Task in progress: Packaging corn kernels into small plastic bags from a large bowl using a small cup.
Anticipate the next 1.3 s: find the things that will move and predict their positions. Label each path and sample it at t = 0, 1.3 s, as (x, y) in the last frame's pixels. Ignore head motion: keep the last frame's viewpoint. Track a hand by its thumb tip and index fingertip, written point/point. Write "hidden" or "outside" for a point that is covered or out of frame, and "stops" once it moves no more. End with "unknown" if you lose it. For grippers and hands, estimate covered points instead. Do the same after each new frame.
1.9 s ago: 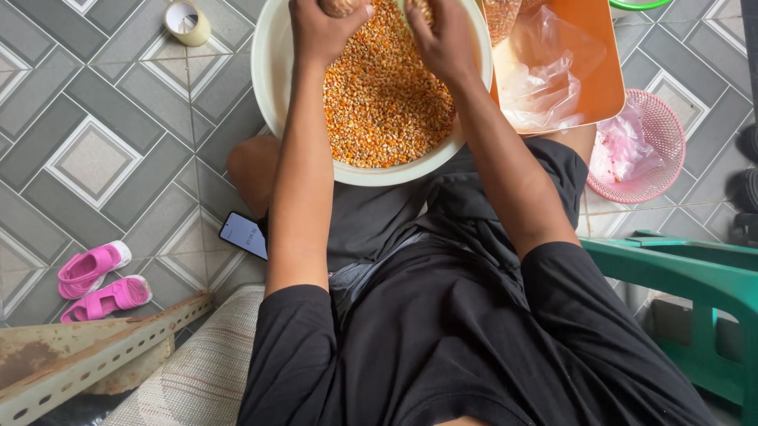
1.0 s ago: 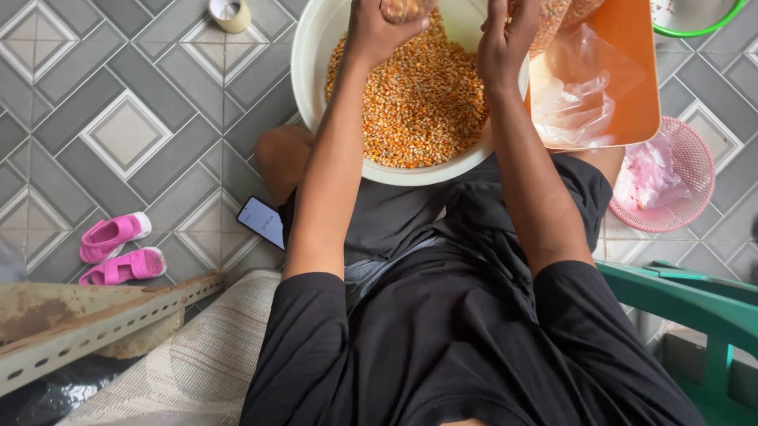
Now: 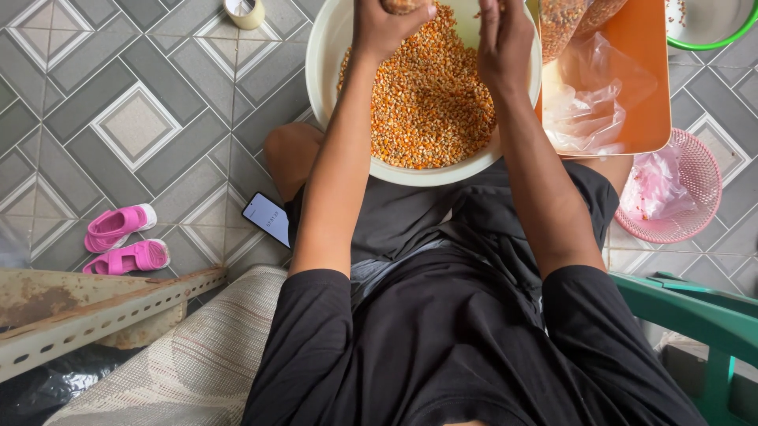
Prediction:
right hand: (485, 0)/(483, 1) (435, 57)/(445, 28)

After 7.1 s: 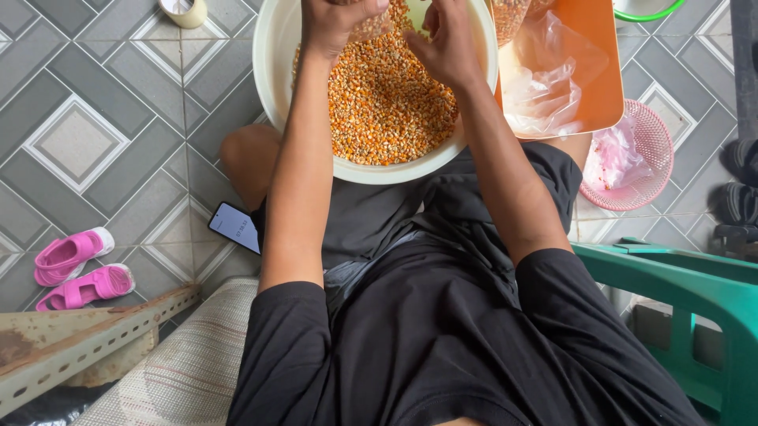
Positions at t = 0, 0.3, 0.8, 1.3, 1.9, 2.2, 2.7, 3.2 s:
clear plastic bag of corn kernels: (366, 19) (363, 11) (384, 24) (376, 14) (377, 17) (379, 14) (372, 8) (347, 13)
left hand: (388, 3)/outside (390, 9)/outside (392, 46)/(384, 14) (393, 38)/outside (392, 36)/(371, 7) (393, 36)/(374, 4) (392, 29)/(364, 3) (379, 3)/(359, 4)
right hand: (406, 29)/(422, 18) (420, 25)/(410, 1) outside/(436, 10) (439, 20)/(438, 17) (434, 3)/outside outside (454, 0)/outside (382, 109)/(388, 69)

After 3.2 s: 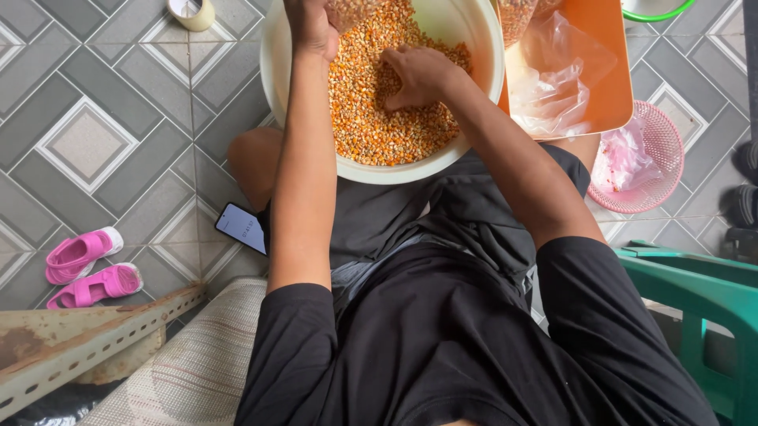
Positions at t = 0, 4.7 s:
left hand: (382, 2)/(361, 3) (367, 13)/outside
right hand: (385, 108)/(391, 68) outside

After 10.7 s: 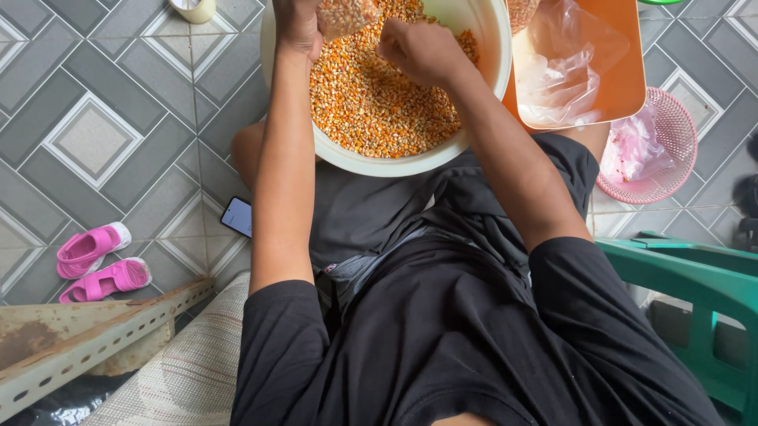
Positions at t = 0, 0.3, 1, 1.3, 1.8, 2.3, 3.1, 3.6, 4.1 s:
right hand: (383, 45)/(388, 44) outside (378, 61)/(396, 54) outside outside (369, 70)/(392, 59) outside (375, 84)/(398, 59) outside

